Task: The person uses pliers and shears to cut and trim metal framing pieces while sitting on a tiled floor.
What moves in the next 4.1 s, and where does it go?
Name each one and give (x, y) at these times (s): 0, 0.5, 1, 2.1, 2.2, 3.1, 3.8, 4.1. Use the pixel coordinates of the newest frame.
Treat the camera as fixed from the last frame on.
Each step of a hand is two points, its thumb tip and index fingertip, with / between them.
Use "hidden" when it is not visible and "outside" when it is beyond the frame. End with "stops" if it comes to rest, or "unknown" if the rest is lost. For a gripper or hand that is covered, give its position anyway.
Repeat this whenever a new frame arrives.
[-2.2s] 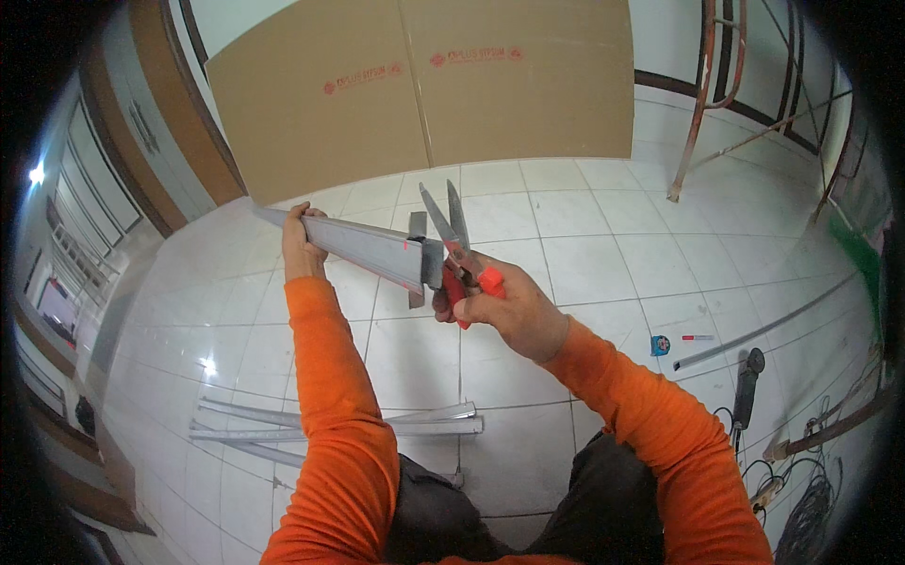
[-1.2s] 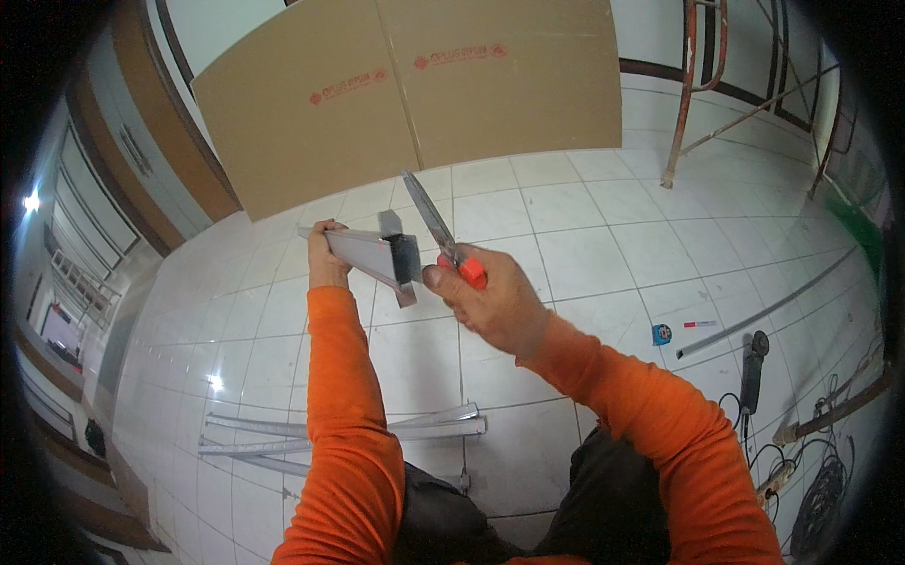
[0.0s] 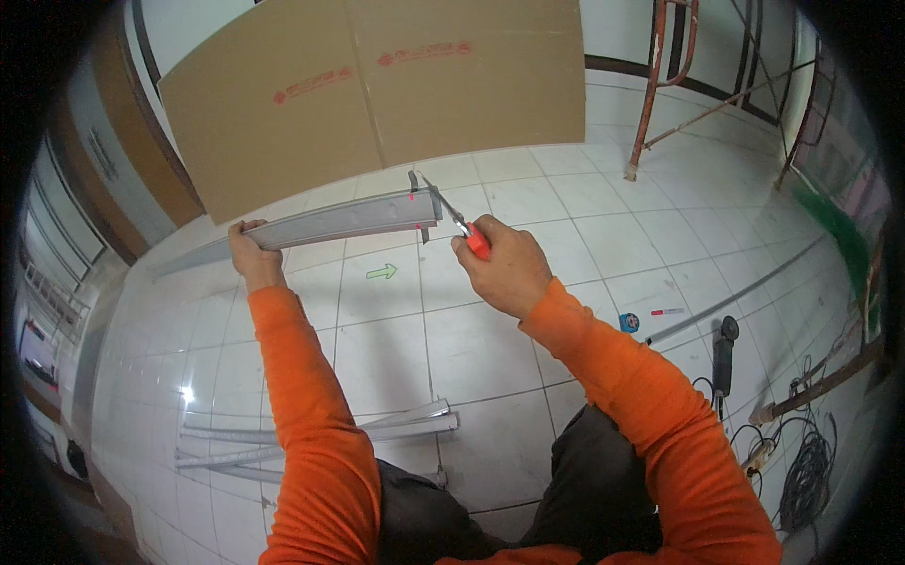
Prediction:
long silver metal framing channel: (311, 226) (288, 232) (284, 232) (260, 215) (261, 212) (302, 170) (270, 195) (262, 192)
red-handled metal shears: (464, 226) (465, 239) (463, 239) (464, 229) (458, 227) (492, 152) (512, 177) (493, 200)
left hand: (239, 223)/(245, 225) (220, 222)/(227, 226) (215, 221)/(222, 225) (178, 244)/(189, 235) (178, 240)/(188, 233) (210, 210)/(224, 211) (186, 213)/(204, 210) (166, 200)/(189, 198)
right hand: (461, 244)/(477, 244) (458, 263)/(471, 259) (457, 262)/(470, 257) (442, 249)/(446, 249) (437, 248)/(441, 249) (457, 166)/(459, 177) (501, 200)/(519, 179) (490, 224)/(509, 204)

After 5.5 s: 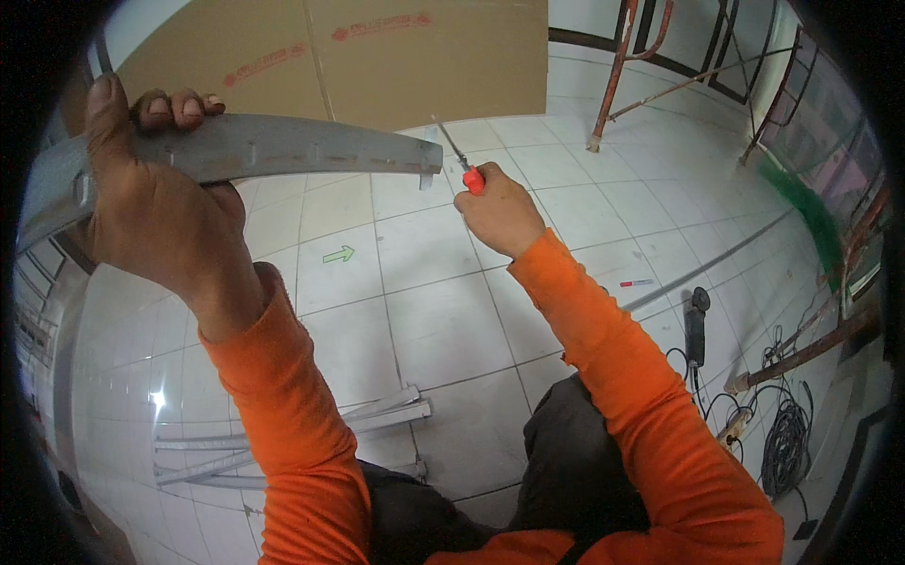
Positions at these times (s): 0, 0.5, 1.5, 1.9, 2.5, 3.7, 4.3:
long silver metal framing channel: (240, 147) (256, 139) (225, 143) (225, 158) (162, 292) (447, 235) (317, 213)
red-handled metal shears: (465, 164) (466, 156) (461, 197) (482, 172) (522, 129) hidden (475, 261)
left hand: (111, 105)/(136, 107) (116, 98)/(156, 87) (110, 120)/(133, 115) (137, 117)/(169, 95) (205, 193)/(189, 167) (387, 136)/(401, 126) (183, 128)/(248, 120)
right hand: (466, 197)/(480, 182) (465, 184)/(485, 173) (447, 226)/(450, 223) (468, 197)/(474, 183) (487, 147)/(515, 112) (297, 20)/outside (474, 285)/(477, 286)

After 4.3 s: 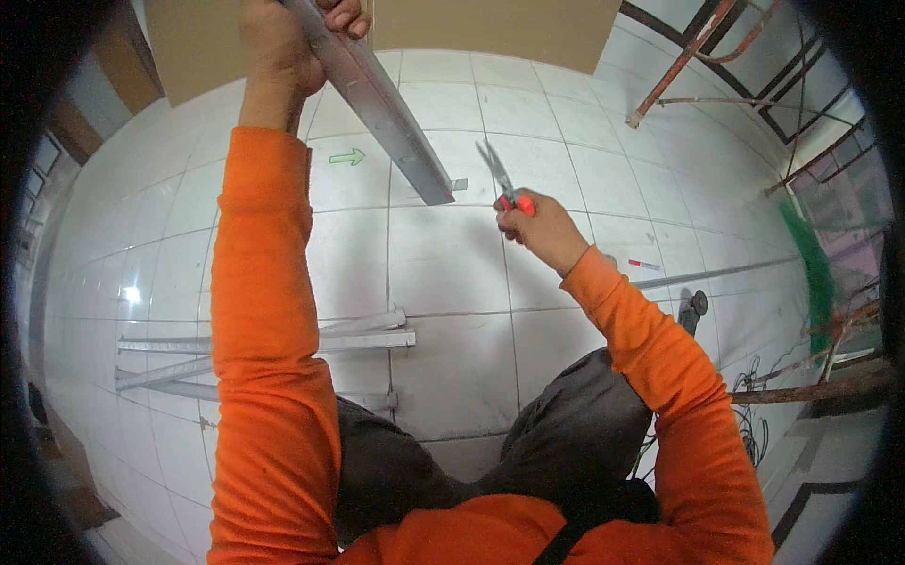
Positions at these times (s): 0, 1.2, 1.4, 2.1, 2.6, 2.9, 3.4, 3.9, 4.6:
long silver metal framing channel: (361, 85) (419, 86) (423, 92) (402, 97) (433, 123) (511, 135) (474, 109) (294, 94) (273, 90)
red-handled metal shears: (509, 191) (478, 190) (479, 191) (505, 172) (469, 192) (471, 187) (504, 173) (489, 181) (495, 176)
right hand: (503, 215)/(503, 218) (478, 228)/(478, 233) (480, 228)/(484, 234) (497, 202)/(499, 199) (476, 244)/(485, 242) (475, 227)/(482, 227) (498, 199)/(509, 214) (483, 212)/(459, 214) (495, 212)/(473, 216)

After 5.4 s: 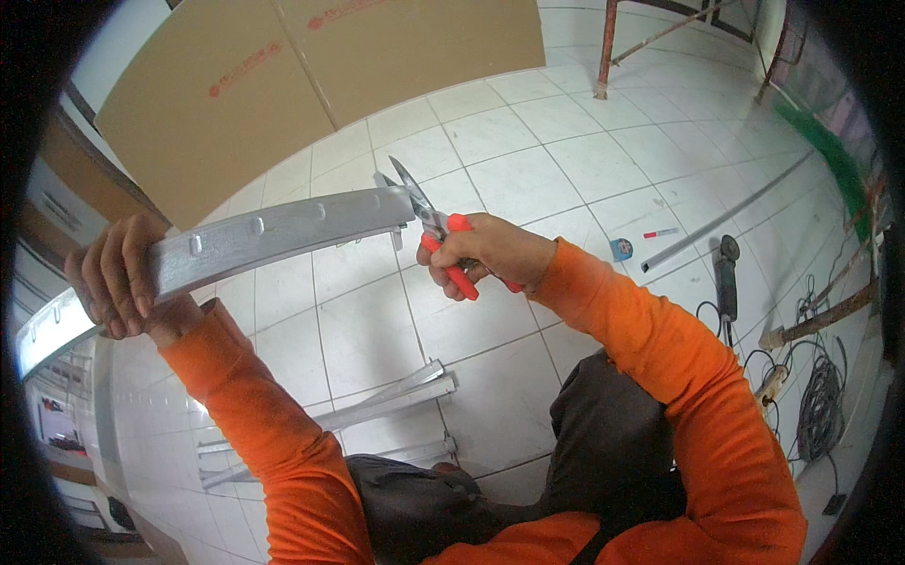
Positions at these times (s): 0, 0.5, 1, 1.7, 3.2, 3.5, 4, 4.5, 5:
long silver metal framing channel: (226, 246) (225, 249) (227, 250) (228, 247) (230, 249) (223, 253) (183, 212) (193, 239) (207, 229)
red-handled metal shears: (433, 223) (433, 223) (434, 223) (433, 223) (436, 225) (434, 229) (455, 180) (410, 197) (407, 207)
left hand: (76, 295)/(99, 315) (79, 306)/(98, 319) (78, 310)/(101, 327) (72, 300)/(97, 320) (80, 304)/(93, 319) (73, 306)/(92, 324) (55, 270)/(73, 235) (83, 259)/(98, 252) (113, 239)/(129, 233)
right hand: (440, 260)/(430, 265) (435, 255)/(429, 265) (437, 253)/(433, 265) (434, 255)/(425, 263) (436, 256)/(439, 273) (426, 259)/(447, 275) (445, 214)/(447, 198) (406, 231)/(405, 215) (409, 242)/(407, 214)

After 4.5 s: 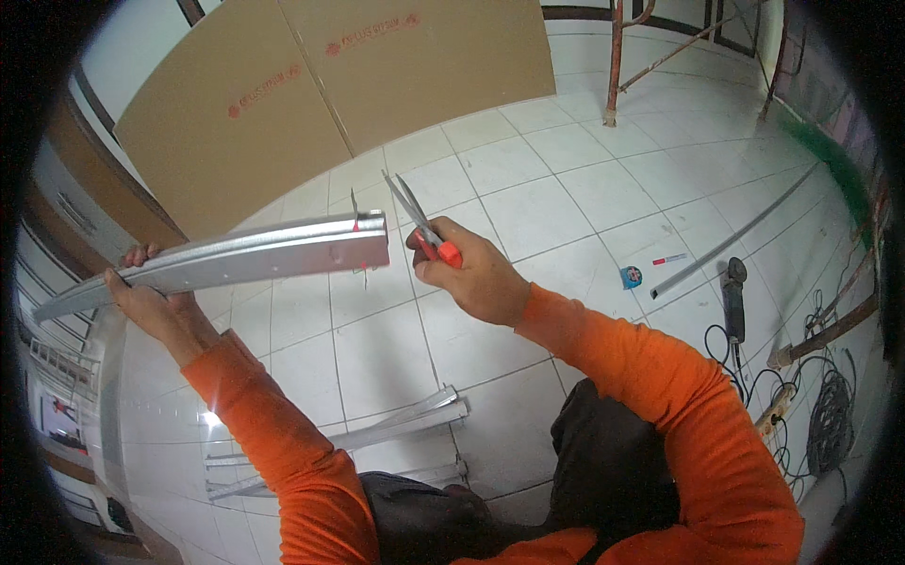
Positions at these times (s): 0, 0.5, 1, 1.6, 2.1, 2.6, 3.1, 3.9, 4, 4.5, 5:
long silver metal framing channel: (219, 261) (232, 252) (235, 249) (238, 245) (235, 246) (207, 256) (194, 250) (229, 248) (231, 247) (231, 249) (230, 258)
red-handled metal shears: (428, 233) (427, 243) (417, 229) (418, 227) (445, 218) (449, 232) (447, 217) (403, 211) (404, 212) (400, 215) (422, 200)
left hand: (109, 270)/(124, 265) (139, 254)/(155, 250) (141, 253)/(159, 245) (143, 254)/(160, 245) (144, 252)/(160, 244) (130, 255)/(146, 248) (125, 270)/(141, 265) (157, 241)/(167, 239) stops
right hand: (425, 265)/(424, 249) (428, 276)/(426, 250) (422, 265)/(431, 241) (422, 261)/(435, 234) (429, 240)/(444, 237) (440, 256)/(441, 241) (435, 246)/(438, 220) (406, 226)/(408, 195) (407, 231)/(409, 197) (405, 234)/(408, 202) (419, 225)/(429, 204)

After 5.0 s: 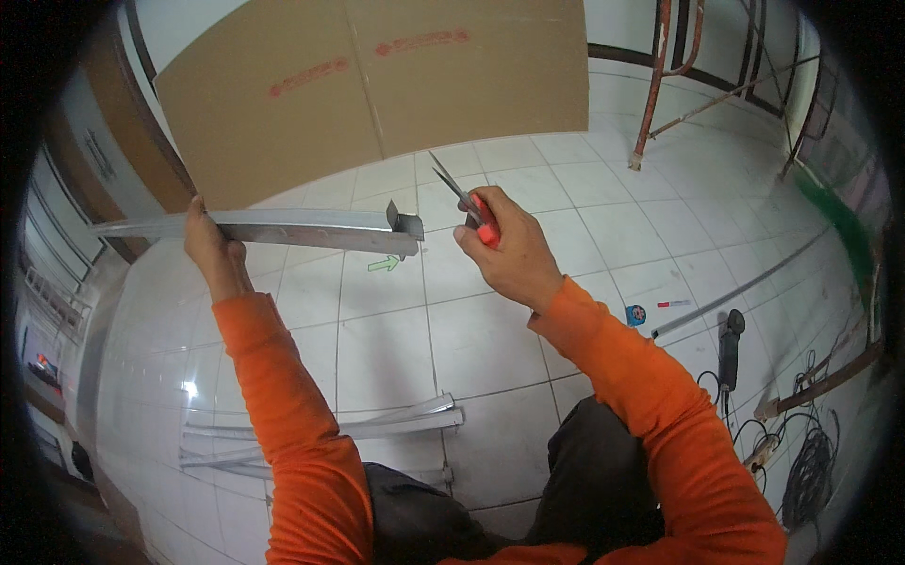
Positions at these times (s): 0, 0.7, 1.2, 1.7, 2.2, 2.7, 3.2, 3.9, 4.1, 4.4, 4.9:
long silver metal framing channel: (262, 226) (299, 252) (298, 249) (305, 254) (297, 256) (325, 241) (276, 239) (270, 240) (273, 238) (271, 236) (261, 216)
red-handled metal shears: (471, 206) (392, 257) (363, 261) (362, 271) (410, 247) (433, 274) (483, 272) (472, 281) (473, 283) (475, 278) (517, 257)
left hand: (193, 196)/(204, 198) (247, 197)/(248, 205) (267, 205)/(264, 216) (272, 204)/(271, 215) (270, 208)/(270, 217) (255, 208)/(264, 191) (179, 215)/(186, 200) (168, 228)/(165, 202) (170, 226)/(166, 201) (168, 224)/(166, 197) (171, 212)/(181, 217)
right hand: (465, 228)/(476, 211) (407, 268)/(391, 248) (377, 295)/(360, 276) (371, 300)/(373, 291) (401, 284)/(402, 260) (425, 319)/(418, 299) (475, 305)/(479, 306) (466, 316)/(473, 322) (470, 314)/(476, 324) (474, 316)/(485, 321) (499, 264)/(502, 281)

